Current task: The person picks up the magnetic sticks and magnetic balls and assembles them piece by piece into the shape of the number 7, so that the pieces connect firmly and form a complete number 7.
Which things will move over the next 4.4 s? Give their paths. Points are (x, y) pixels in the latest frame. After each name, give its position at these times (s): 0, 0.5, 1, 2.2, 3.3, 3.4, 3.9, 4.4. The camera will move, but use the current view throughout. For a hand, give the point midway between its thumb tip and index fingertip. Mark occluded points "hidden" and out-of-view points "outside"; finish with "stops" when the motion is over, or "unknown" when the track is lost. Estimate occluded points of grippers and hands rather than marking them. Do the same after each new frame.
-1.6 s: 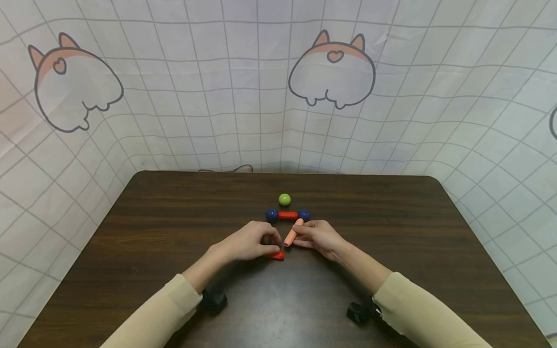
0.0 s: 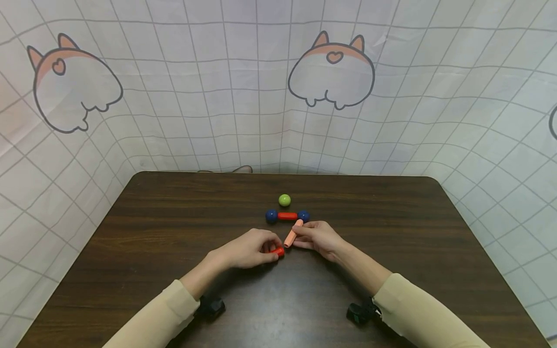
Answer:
left hand: (280, 250) (282, 250) (283, 248) (283, 242) (273, 205) (272, 203) (271, 197) (274, 195)

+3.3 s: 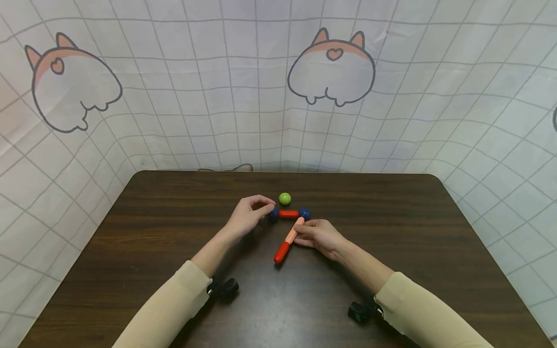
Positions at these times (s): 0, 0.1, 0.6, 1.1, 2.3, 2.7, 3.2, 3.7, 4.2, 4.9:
green magnetic ball: (285, 198) (285, 198) (285, 198) (285, 198) (285, 199) (283, 197) (276, 196) (267, 195) (263, 199) (263, 206)
left hand: (273, 204) (272, 202) (271, 196) (275, 194) (286, 196) (285, 195) (279, 193) (271, 192) (267, 195) (267, 204)

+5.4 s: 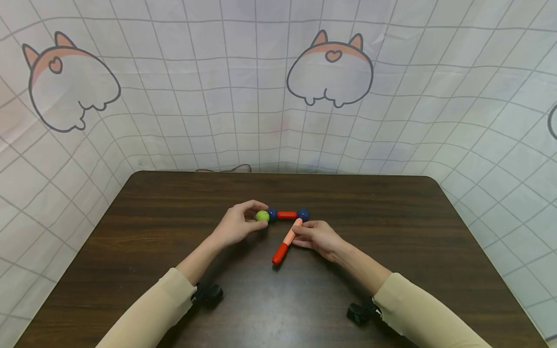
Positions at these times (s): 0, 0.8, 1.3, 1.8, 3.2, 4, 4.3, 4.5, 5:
green magnetic ball: (262, 217) (263, 236) (263, 245) (260, 252) (265, 271) stops
left hand: (267, 214) (268, 233) (268, 241) (265, 249) (269, 265) stops

